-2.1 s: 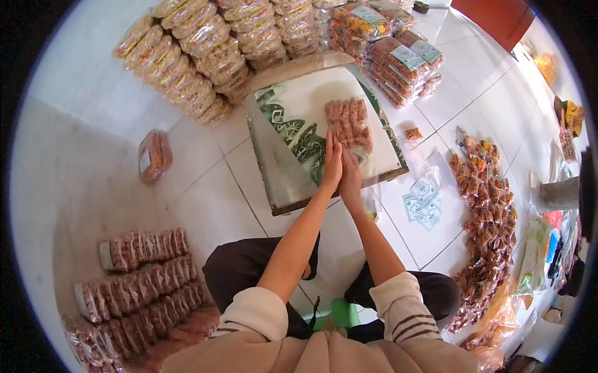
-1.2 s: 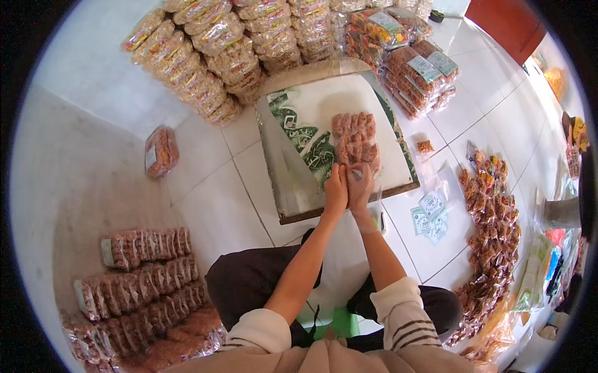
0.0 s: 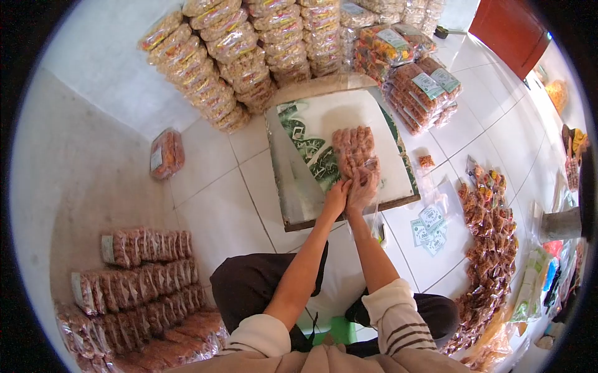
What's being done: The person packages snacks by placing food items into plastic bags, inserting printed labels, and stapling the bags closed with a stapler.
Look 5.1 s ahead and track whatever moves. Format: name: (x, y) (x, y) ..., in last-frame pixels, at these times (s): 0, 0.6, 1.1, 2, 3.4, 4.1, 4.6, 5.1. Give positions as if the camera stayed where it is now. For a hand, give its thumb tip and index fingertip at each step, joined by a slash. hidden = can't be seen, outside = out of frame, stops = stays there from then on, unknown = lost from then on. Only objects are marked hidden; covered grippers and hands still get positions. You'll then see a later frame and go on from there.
clear plastic bag of snack packets: (356, 156) (357, 157) (361, 171) (350, 159) stops
left hand: (349, 180)/(347, 182) (344, 179)/(345, 181) (365, 151)/(363, 138) (376, 165)/(376, 154) (477, 283)/(483, 274) (471, 272)/(472, 264) (467, 260)/(475, 256) (452, 266)/(458, 259)
right hand: (357, 169)/(361, 169) (350, 182)/(358, 179) (367, 203)/(375, 195) (363, 191)/(370, 172) (499, 299)/(504, 287) (485, 279)/(484, 275) (457, 275)/(466, 270) (446, 279)/(460, 273)

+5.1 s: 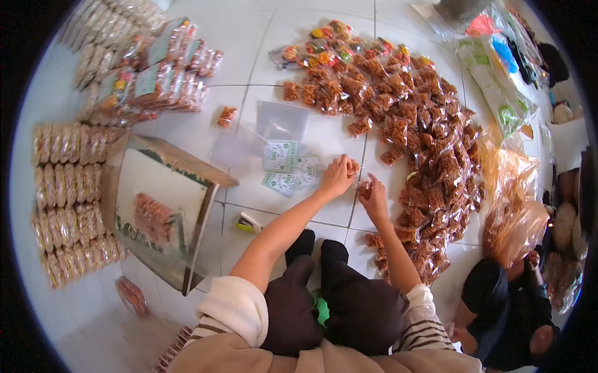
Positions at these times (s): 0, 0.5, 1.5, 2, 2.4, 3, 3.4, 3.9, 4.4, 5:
handful of small brown snack packets: (360, 182) (316, 198) (142, 312) (171, 292) (242, 267) (199, 248) (176, 251) (172, 242) stops
left hand: (351, 175)/(350, 161) (316, 213)/(295, 149) (121, 295)/(126, 285) (151, 293)/(137, 272) (210, 273)/(183, 266) (191, 276)/(178, 264) (154, 252)/(154, 242) (160, 248)/(154, 240) (163, 241)/(146, 242) (213, 237)/(167, 221)
right hand: (359, 193)/(369, 173) (330, 199)/(326, 150) (157, 315)/(125, 304) (177, 301)/(169, 287) (238, 276)/(242, 264) (202, 260)/(201, 244) (179, 261)/(169, 243) (177, 251)/(160, 240) (190, 262)/(169, 250) (268, 269)/(260, 239)

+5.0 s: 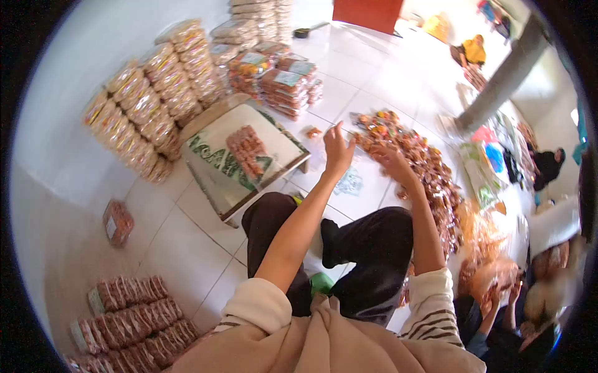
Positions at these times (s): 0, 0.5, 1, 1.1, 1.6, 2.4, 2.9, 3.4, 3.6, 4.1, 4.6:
handful of small brown snack packets: hidden hidden (411, 187) (410, 189) (402, 177) (321, 136) (275, 155) (264, 153) (261, 159) (311, 203) (290, 197)
left hand: (352, 141)/(340, 122) (395, 190)/(396, 184) (414, 181)/(419, 173) (411, 182)/(417, 175) (399, 176)/(397, 167) (322, 149)/(310, 117) (282, 172)/(258, 124) (272, 164)/(261, 142) (263, 166)/(260, 149) (280, 203)/(275, 169) (281, 180)/(285, 169)
right hand: (374, 159)/(372, 150) (417, 200)/(415, 197) (402, 194)/(411, 198) (401, 195)/(409, 199) (408, 181)/(407, 180) (326, 139)/(325, 113) (271, 161)/(269, 142) (260, 152)/(264, 137) (268, 165)/(266, 146) (303, 204)/(320, 202) (283, 198)/(295, 192)

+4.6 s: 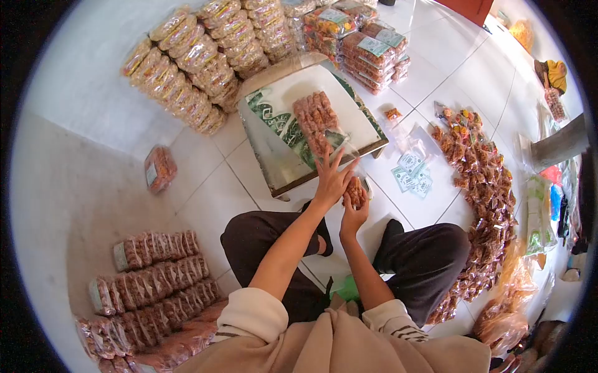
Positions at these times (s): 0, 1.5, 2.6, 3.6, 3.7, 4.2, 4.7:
handful of small brown snack packets: (356, 192) (350, 156) (340, 148) (340, 150) hidden hidden hidden
left hand: (352, 171)/(358, 159) (339, 132)/(344, 125) (339, 139)/(340, 126) (347, 150)/(346, 130) (350, 151)/(348, 130) (468, 208)/(475, 189) (459, 191)/(463, 180)
right hand: (349, 192)/(363, 187) (347, 162)/(357, 146) (340, 156)/(342, 138) (341, 161)/(339, 149) (348, 167)/(343, 158) (471, 207)/(468, 203) (462, 198)/(462, 195)

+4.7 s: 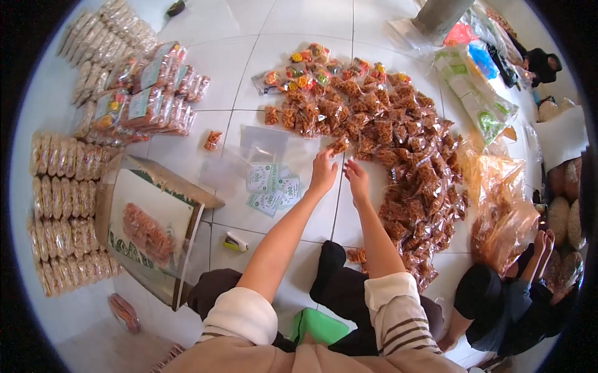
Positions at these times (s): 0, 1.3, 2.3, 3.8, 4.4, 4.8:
handful of small brown snack packets: (340, 145) (188, 278) (177, 260) (171, 247) (168, 244) (153, 241)
left hand: (337, 163)/(331, 147) (152, 265)/(142, 261) (164, 270)/(151, 258) (162, 234)/(161, 231) (167, 232)/(166, 232) (144, 234)/(139, 222)
right hand: (348, 167)/(347, 161) (190, 283)/(192, 268) (177, 261)/(176, 248) (174, 243)/(169, 236) stops

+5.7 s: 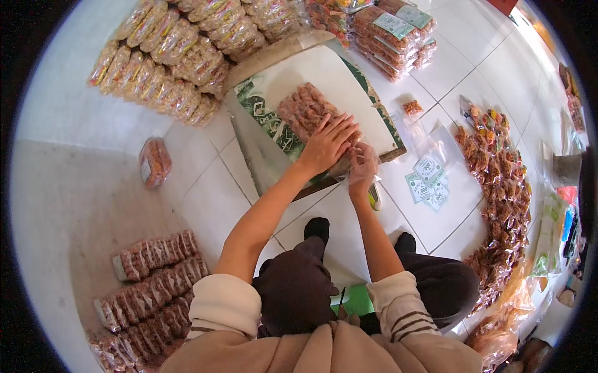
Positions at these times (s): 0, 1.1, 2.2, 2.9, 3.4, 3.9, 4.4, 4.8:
green and white printed label: (429, 169) (429, 169) (429, 169) (429, 169) (429, 169) (429, 169) (433, 170) (448, 166)
left hand: (350, 143)/(355, 124) (311, 157)/(298, 147) (313, 156)/(309, 163) (332, 140)/(326, 123) (346, 144)/(349, 132) (429, 177)/(431, 170) (426, 176)/(421, 162) (444, 162)/(436, 150)
right hand: (352, 148)/(356, 145) (337, 169)/(342, 157) (328, 160)/(335, 152) (346, 163)/(356, 146) (336, 162)/(339, 141) (450, 199)/(450, 193) (433, 182)/(434, 184) (451, 178)/(447, 182)

